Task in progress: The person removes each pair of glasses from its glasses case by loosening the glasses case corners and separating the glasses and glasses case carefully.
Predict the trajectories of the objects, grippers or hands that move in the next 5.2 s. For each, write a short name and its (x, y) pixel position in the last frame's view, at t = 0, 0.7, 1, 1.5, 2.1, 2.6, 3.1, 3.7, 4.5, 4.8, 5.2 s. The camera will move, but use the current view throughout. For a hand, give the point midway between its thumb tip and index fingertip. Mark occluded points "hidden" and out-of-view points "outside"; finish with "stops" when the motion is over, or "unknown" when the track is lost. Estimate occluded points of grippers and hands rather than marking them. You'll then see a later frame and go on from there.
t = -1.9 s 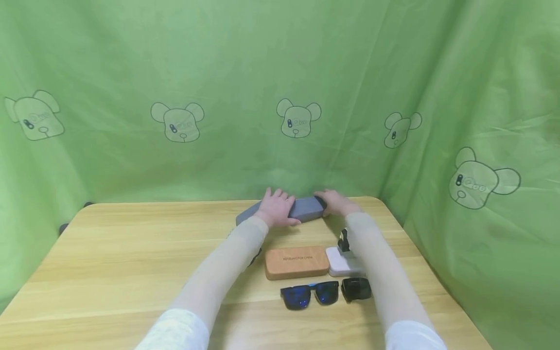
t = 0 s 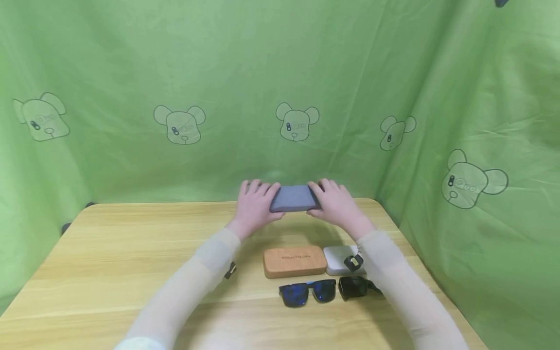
grey glasses case: (293, 198) (283, 208) (276, 217) (261, 229) (242, 242) (234, 246) (231, 250) (231, 259) stops
left hand: (295, 199) (284, 209) (276, 217) (261, 228) (243, 241) (235, 245) (232, 250) (230, 260) (230, 263) (230, 263) (227, 258)
right hand: (322, 197) (312, 207) (303, 216) (290, 226) (272, 241) (263, 244) (260, 250) (258, 258) stops

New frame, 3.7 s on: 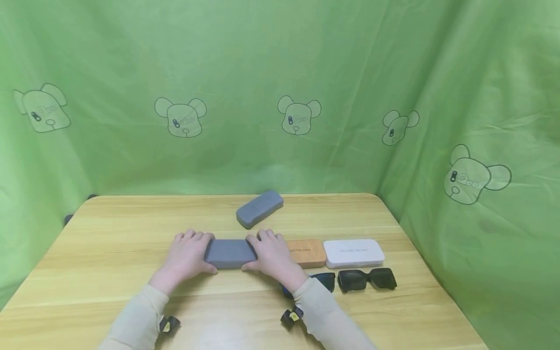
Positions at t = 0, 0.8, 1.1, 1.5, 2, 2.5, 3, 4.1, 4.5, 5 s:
left hand: (231, 253) (231, 256) (231, 256) (228, 251) (220, 245) (225, 251) (228, 256) unknown
right hand: (259, 251) (259, 254) (259, 255) (259, 252) (252, 247) (247, 252) (247, 255) (247, 247) unknown

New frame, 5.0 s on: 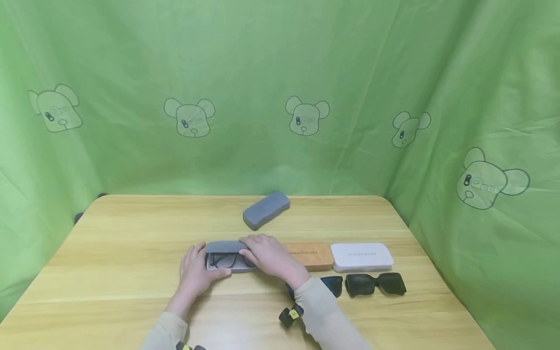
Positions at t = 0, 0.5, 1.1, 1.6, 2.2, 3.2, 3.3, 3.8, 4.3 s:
right hand: (254, 243) (257, 236) (255, 232) (257, 230) (254, 227) (246, 252) (246, 252) (254, 251) (254, 252)

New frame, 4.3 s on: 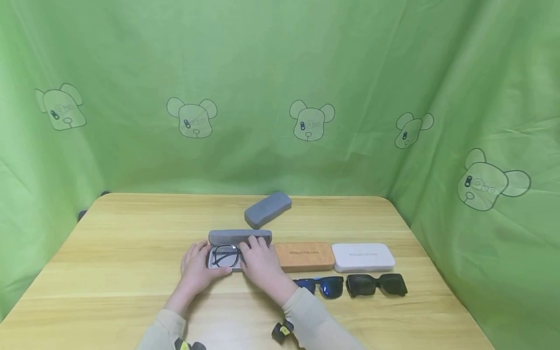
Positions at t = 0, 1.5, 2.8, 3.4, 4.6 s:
black-framed clear eyeglasses: (241, 255) (241, 255) (245, 251) (248, 258) (247, 275)
right hand: (256, 252) (258, 250) (262, 250) (266, 255) (266, 272)

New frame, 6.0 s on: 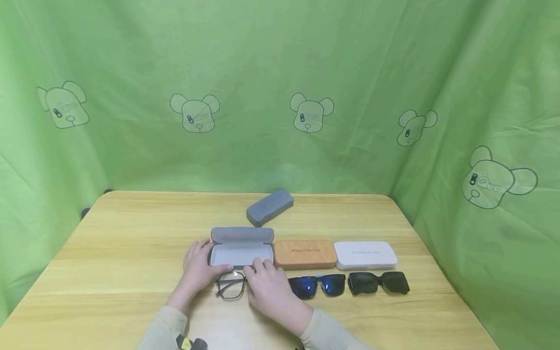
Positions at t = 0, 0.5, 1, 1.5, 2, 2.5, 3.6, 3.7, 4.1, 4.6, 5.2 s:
right hand: (264, 278) (264, 279) (263, 280) (266, 277) (270, 265) (272, 250) (265, 231) (264, 230) (264, 228) (263, 226) (263, 231)

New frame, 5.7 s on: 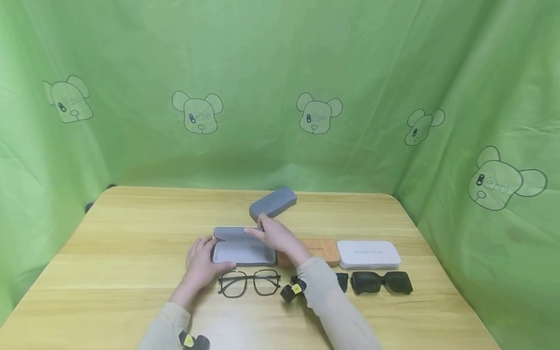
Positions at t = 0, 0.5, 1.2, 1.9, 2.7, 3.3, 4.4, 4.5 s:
left hand: (240, 249) (240, 249) (238, 249) (239, 250) (240, 251) (239, 249) (237, 225) (239, 222)
right hand: (265, 229) (263, 231) (259, 243) (259, 248) (260, 251) (261, 248) (282, 223) (284, 220)

